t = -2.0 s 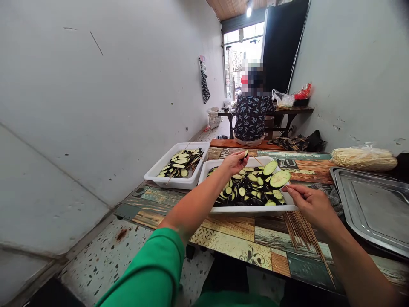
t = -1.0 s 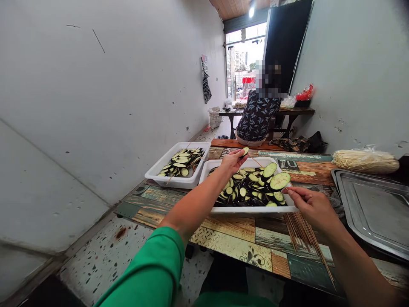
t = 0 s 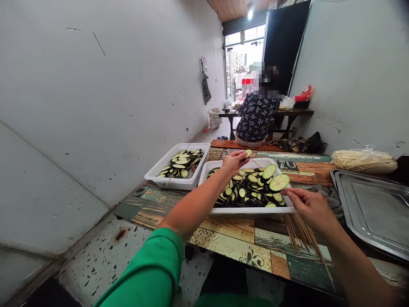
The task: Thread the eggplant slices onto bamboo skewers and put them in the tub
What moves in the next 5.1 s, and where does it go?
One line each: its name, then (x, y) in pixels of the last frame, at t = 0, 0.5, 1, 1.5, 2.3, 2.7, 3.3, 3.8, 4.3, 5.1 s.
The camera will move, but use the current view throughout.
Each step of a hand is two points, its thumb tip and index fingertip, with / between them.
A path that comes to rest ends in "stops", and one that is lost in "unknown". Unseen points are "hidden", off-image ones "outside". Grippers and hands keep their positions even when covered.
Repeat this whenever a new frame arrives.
bamboo skewer with eggplant slices: (271, 175) (272, 174) (272, 175) (273, 175) (280, 164) (280, 165) (272, 174) stops
eggplant slice: (247, 153) (252, 153) (253, 153) (255, 156) (273, 155) (272, 156) (263, 166) stops
eggplant slice: hidden hidden hidden hidden hidden (263, 178) (248, 156) stops
left hand: (248, 153)/(245, 152) (250, 152)/(249, 151) (249, 152)/(250, 152) (255, 156)/(256, 155) (271, 184)/(272, 179) (261, 185)/(269, 179) (247, 159)/(249, 153) stops
right hand: (288, 193)/(280, 193) (288, 192)/(280, 191) (288, 193)/(280, 192) (288, 192)/(280, 191) (293, 186)/(285, 185) (294, 186)/(286, 186) (289, 191)/(281, 192) stops

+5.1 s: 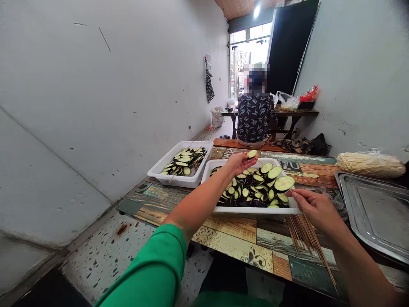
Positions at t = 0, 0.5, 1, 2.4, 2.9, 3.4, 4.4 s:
bamboo skewer with eggplant slices: (275, 175) (275, 175) (276, 174) (276, 170) (229, 162) (189, 154) hidden
eggplant slice: (252, 153) (252, 152) (254, 153) (262, 157) hidden hidden hidden
left hand: (249, 157)/(253, 152) (249, 152)/(253, 152) (251, 154)/(254, 152) (270, 165)/(269, 166) unknown

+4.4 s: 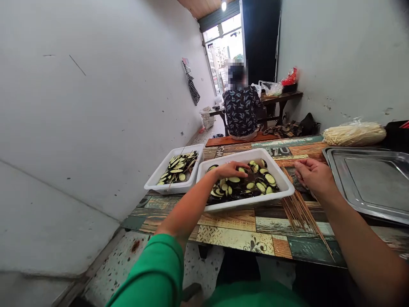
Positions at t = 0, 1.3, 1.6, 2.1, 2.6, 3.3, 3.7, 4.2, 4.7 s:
bamboo skewer: (288, 166) (259, 170) (259, 172) (260, 168) (259, 169) (261, 168) (262, 166) (269, 162) (269, 152)
eggplant slice: (242, 171) (243, 156) (244, 159) (244, 154) (244, 153) (248, 153) (257, 159) (267, 159) (271, 155)
left hand: (248, 177)/(252, 171) (243, 156)/(243, 153) (244, 156)/(241, 155) (241, 155)/(243, 154) (241, 154)/(242, 154) (245, 155)/(246, 154) (255, 161)/(254, 160) (253, 157)/(254, 161) (258, 192)/(255, 185)
right hand: (293, 162)/(290, 165) (276, 183)/(272, 180) (275, 184)/(270, 181) (275, 183)/(270, 181) (276, 184)/(270, 180) (276, 182)/(270, 180) (276, 180)/(270, 179) (277, 177)/(274, 175) (280, 173)/(277, 171)

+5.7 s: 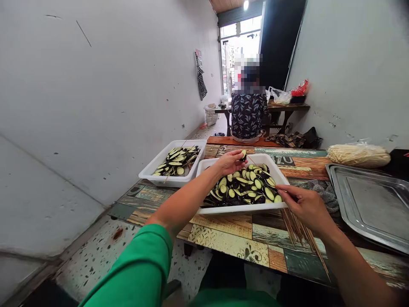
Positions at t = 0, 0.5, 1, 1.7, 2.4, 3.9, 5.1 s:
eggplant slice: (243, 155) (240, 154) (242, 152) (244, 153) (245, 153) (268, 161) (260, 170)
left hand: (245, 154)/(245, 151) (243, 154)/(241, 152) (238, 154)/(239, 151) (241, 154)/(241, 153) (241, 155)/(242, 154) (257, 161)/(258, 166) (240, 158)/(243, 155)

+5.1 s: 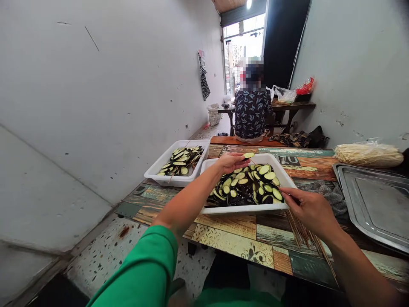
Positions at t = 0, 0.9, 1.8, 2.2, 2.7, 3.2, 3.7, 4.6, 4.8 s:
bamboo skewer: (268, 174) (270, 175) (276, 170) (277, 170) (268, 174) stops
eggplant slice: (270, 176) (271, 176) (277, 170) (278, 170) (270, 176) stops
eggplant slice: (265, 170) (266, 170) (273, 163) (273, 163) (265, 169) stops
eggplant slice: (249, 155) (252, 157) (269, 157) (269, 158) (260, 163) stops
eggplant slice: hidden hidden hidden (257, 176) (249, 155) (242, 156) (246, 153) (248, 152) (249, 152)

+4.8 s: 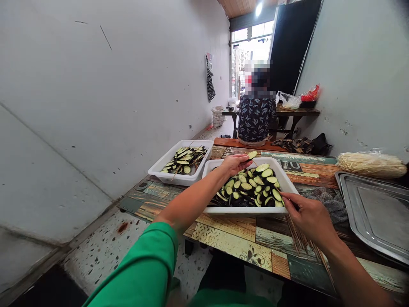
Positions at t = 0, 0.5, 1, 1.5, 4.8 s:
left hand: (249, 157)/(247, 156) (252, 159)/(252, 158) (256, 161)/(255, 160) (262, 159)/(260, 161) (257, 194)/(263, 198)
right hand: (285, 199)/(279, 195) (285, 198)/(279, 194) (285, 198)/(279, 194) (285, 196)/(278, 191) (311, 178)/(305, 180)

